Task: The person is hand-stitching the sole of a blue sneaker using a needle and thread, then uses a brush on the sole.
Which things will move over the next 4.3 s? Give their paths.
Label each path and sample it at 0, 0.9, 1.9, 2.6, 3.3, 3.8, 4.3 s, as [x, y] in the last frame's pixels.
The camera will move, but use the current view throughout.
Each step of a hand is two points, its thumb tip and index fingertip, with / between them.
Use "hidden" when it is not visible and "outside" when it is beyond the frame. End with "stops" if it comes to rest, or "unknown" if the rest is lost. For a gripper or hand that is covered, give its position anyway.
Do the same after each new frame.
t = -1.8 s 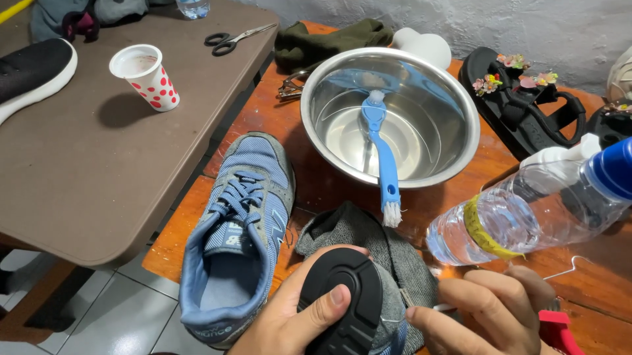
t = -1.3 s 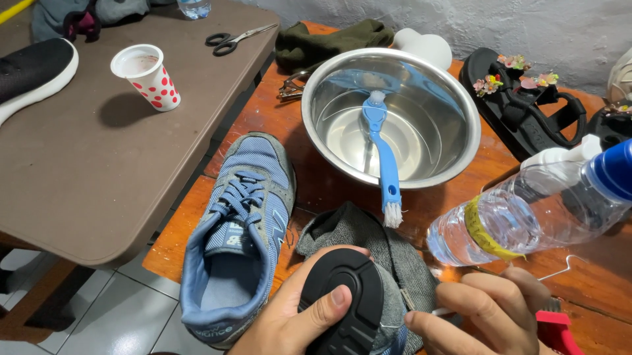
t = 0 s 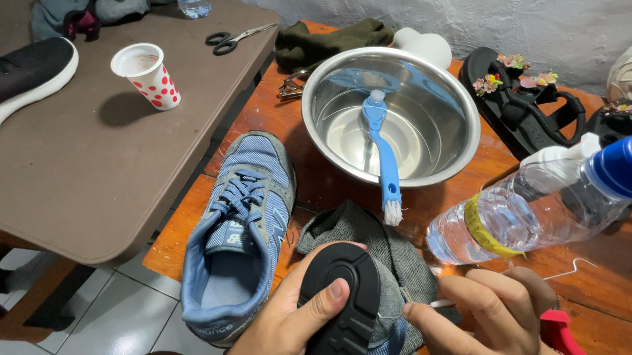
thin metal hooked stitching needle: [442, 304] [444, 310] [444, 314] [442, 316] [447, 313] [444, 314] [441, 322]
right hand: [427, 299]/[406, 309] [423, 311]/[408, 315] [425, 325]/[408, 323] [426, 326]/[406, 323] [429, 314]/[411, 319] [425, 318]/[409, 320] [442, 304]/[403, 327]

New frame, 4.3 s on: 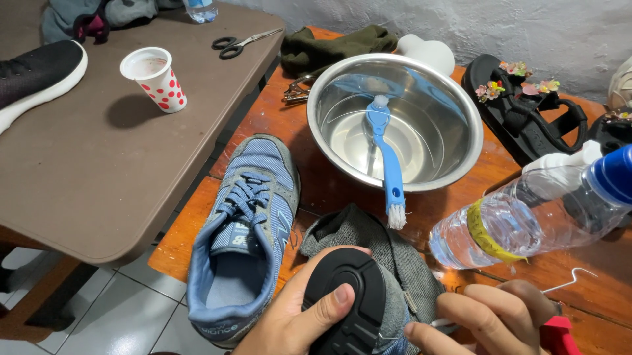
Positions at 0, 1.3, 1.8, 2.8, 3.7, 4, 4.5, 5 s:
right hand: [443, 305]/[405, 327] [431, 310]/[406, 333] [432, 320]/[405, 326] [445, 310]/[405, 325] [440, 316]/[403, 338] [441, 322]/[406, 341] [441, 309]/[408, 328] [447, 310]/[405, 329]

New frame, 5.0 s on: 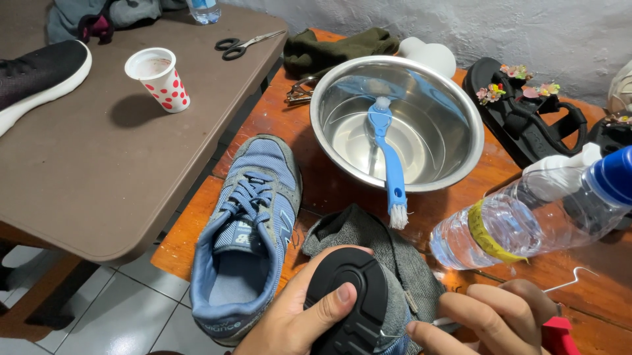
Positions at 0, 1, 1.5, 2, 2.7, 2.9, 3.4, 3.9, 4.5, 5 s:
thin metal hooked stitching needle: [443, 321] [442, 325] [439, 332] [441, 332] [439, 331] [437, 335] [444, 326] [441, 330] stops
right hand: [448, 307]/[407, 327] [435, 312]/[406, 328] [437, 318]/[404, 338] [435, 317]/[404, 337] [437, 311]/[400, 333] [435, 320]/[403, 340] [444, 313]/[409, 332] [439, 308]/[405, 332] [427, 314]/[404, 337] [439, 319]/[406, 336]

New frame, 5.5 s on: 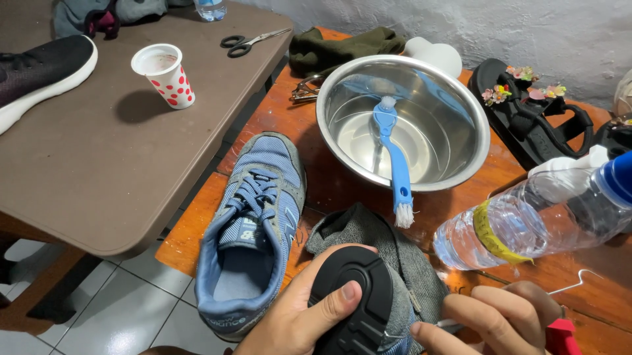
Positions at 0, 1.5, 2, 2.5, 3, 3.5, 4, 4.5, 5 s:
right hand: [444, 316]/[413, 328] [439, 320]/[414, 327] [445, 314]/[411, 326] [440, 315]/[409, 333] [441, 318]/[410, 331] [446, 316]/[410, 329] [442, 322]/[408, 329] [445, 320]/[408, 333] [434, 317]/[403, 339]

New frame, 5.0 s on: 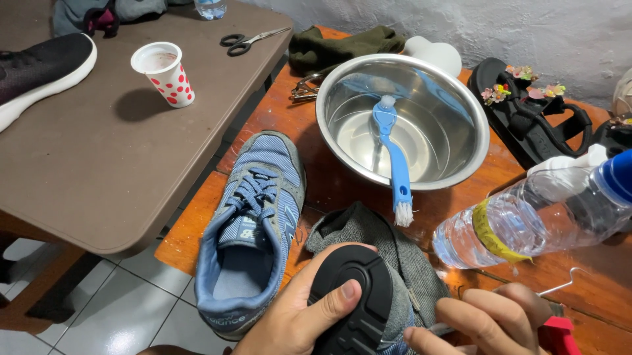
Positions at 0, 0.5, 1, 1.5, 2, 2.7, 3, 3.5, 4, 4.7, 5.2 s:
thin metal hooked stitching needle: [439, 328] [441, 326] [444, 324] [445, 316] [439, 327] [442, 321] [442, 321] [445, 314] [441, 316] [439, 325] [443, 325]
right hand: [432, 312]/[402, 334] [438, 313]/[407, 330] [443, 312]/[408, 330] [437, 321]/[410, 322] [439, 312]/[403, 332] [441, 316]/[407, 326] [441, 312]/[409, 329] [432, 310]/[409, 323] [428, 320]/[405, 322] [437, 310]/[404, 326] [422, 317]/[409, 328]

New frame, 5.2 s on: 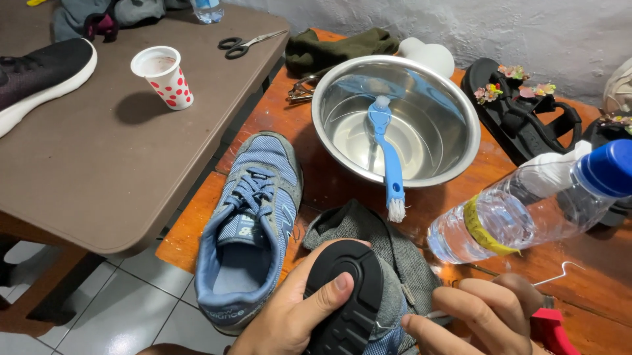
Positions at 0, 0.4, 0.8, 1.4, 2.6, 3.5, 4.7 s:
right hand: [415, 308]/[404, 319] [421, 318]/[404, 317] [434, 305]/[401, 323] [423, 317]/[404, 320] [434, 305]/[400, 322] [421, 316]/[404, 319] [418, 313]/[405, 322]

